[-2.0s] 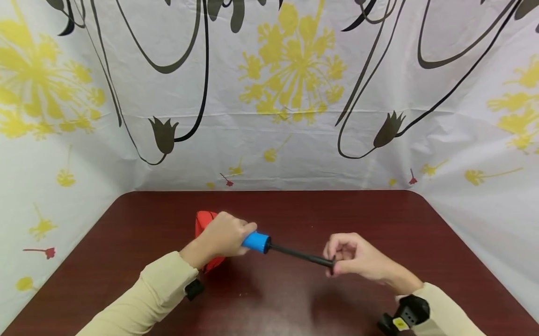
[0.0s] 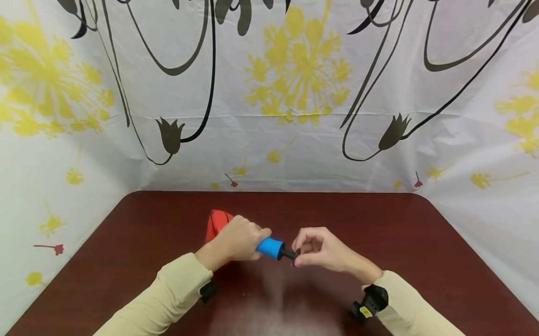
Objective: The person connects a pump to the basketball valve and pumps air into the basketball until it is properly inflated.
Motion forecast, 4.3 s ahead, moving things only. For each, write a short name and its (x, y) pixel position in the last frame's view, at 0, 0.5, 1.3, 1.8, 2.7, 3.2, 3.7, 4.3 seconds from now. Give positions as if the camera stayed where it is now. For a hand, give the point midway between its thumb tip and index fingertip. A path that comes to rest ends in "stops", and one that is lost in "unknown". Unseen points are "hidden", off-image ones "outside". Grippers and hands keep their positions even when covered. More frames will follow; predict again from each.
blue and black hand pump: (269, 246) (268, 238) (269, 242) (260, 240) (264, 242) (271, 245) (270, 246) (263, 240)
small orange basketball: (221, 234) (212, 228) (213, 231) (212, 235) (211, 231) (222, 242) (228, 237) (210, 229)
right hand: (304, 259) (325, 262) (319, 262) (337, 267) (339, 270) (326, 265) unknown

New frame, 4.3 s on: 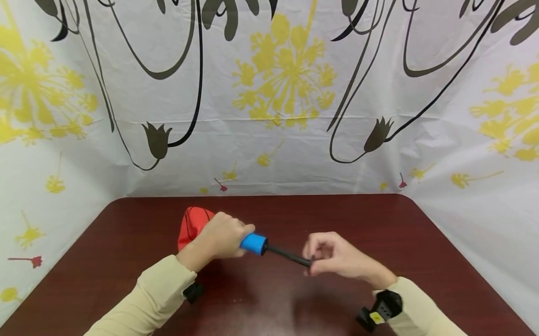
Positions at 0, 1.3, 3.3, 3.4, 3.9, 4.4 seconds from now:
small orange basketball: (199, 233) (200, 239) (210, 241) (209, 240) (199, 235) (202, 237)

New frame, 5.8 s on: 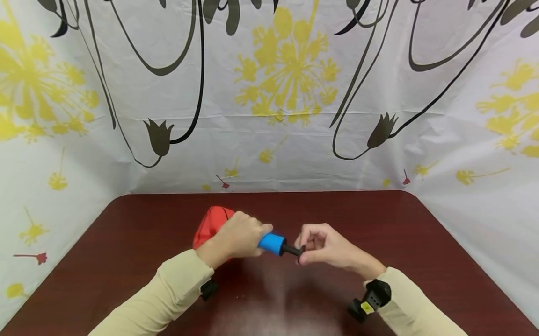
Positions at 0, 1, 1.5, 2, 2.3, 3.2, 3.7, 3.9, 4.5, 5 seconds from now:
blue and black hand pump: (271, 243) (259, 236) (268, 243) (271, 243) (266, 247) (253, 242) (274, 246) (263, 240) (272, 248) (269, 240)
small orange basketball: (216, 233) (204, 237) (207, 236) (211, 239) (201, 237) (200, 245) (218, 245) (205, 239) (211, 245) (208, 240)
left hand: (268, 240) (259, 237) (263, 240) (267, 240) (263, 245) (253, 243) (271, 245) (264, 241) (269, 246) (267, 240)
right hand: (310, 255) (340, 259) (308, 256) (312, 256) (319, 264) (331, 264) (311, 258) (339, 259) (312, 259) (315, 252)

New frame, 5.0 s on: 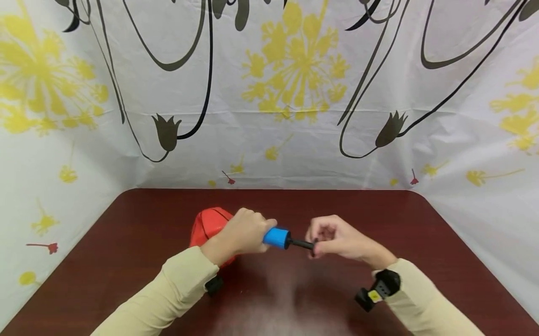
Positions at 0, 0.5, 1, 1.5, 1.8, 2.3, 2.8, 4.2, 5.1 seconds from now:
blue and black hand pump: (275, 237) (257, 232) (270, 240) (270, 239) (273, 242) (269, 238) (264, 238) (273, 240) (263, 234)
left hand: (273, 237) (259, 234) (269, 239) (267, 238) (271, 241) (268, 239) (262, 243) (271, 234) (263, 233)
right hand: (322, 250) (339, 254) (307, 251) (327, 258) (310, 256) (324, 257) (333, 258) (317, 255) (330, 254)

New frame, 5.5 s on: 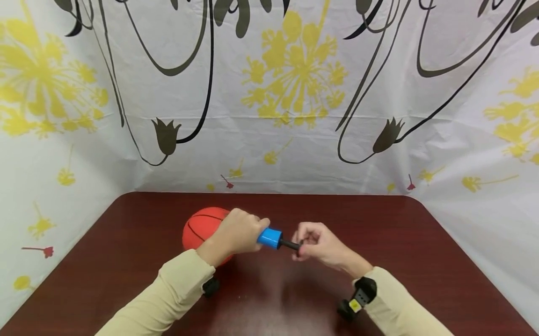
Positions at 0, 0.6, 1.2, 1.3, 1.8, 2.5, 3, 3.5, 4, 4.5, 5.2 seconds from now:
blue and black hand pump: (268, 236) (257, 238) (254, 236) (252, 236) (259, 241) (265, 250) (260, 239) (257, 239) (266, 240) (258, 240) (255, 237)
small orange basketball: (210, 236) (200, 235) (199, 234) (196, 237) (200, 233) (210, 238) (197, 236) (202, 240) (218, 244) (197, 241) (199, 237)
left hand: (265, 235) (258, 238) (254, 236) (251, 236) (257, 238) (264, 247) (259, 239) (257, 240) (267, 242) (258, 241) (255, 238)
right hand: (308, 251) (328, 259) (323, 258) (326, 259) (305, 258) (301, 265) (317, 253) (326, 257) (303, 251) (330, 254) (333, 255)

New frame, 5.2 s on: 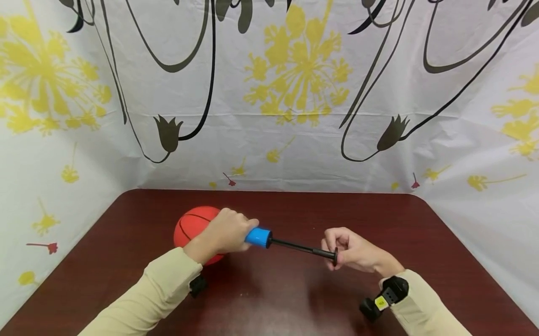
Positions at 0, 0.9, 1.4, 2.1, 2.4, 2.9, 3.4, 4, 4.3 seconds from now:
blue and black hand pump: (257, 236) (260, 239) (267, 239) (272, 242) (260, 237) (272, 243) (271, 245) (264, 243) (277, 247)
small orange basketball: (201, 235) (200, 235) (208, 236) (209, 230) (200, 237) (206, 234) (209, 240) (203, 238) (216, 243)
left hand: (257, 237) (261, 239) (266, 239) (269, 240) (262, 238) (269, 241) (268, 246) (264, 244) (273, 247)
right hand: (335, 255) (333, 255) (326, 257) (313, 253) (337, 254) (316, 255) (312, 259) (343, 261) (313, 258)

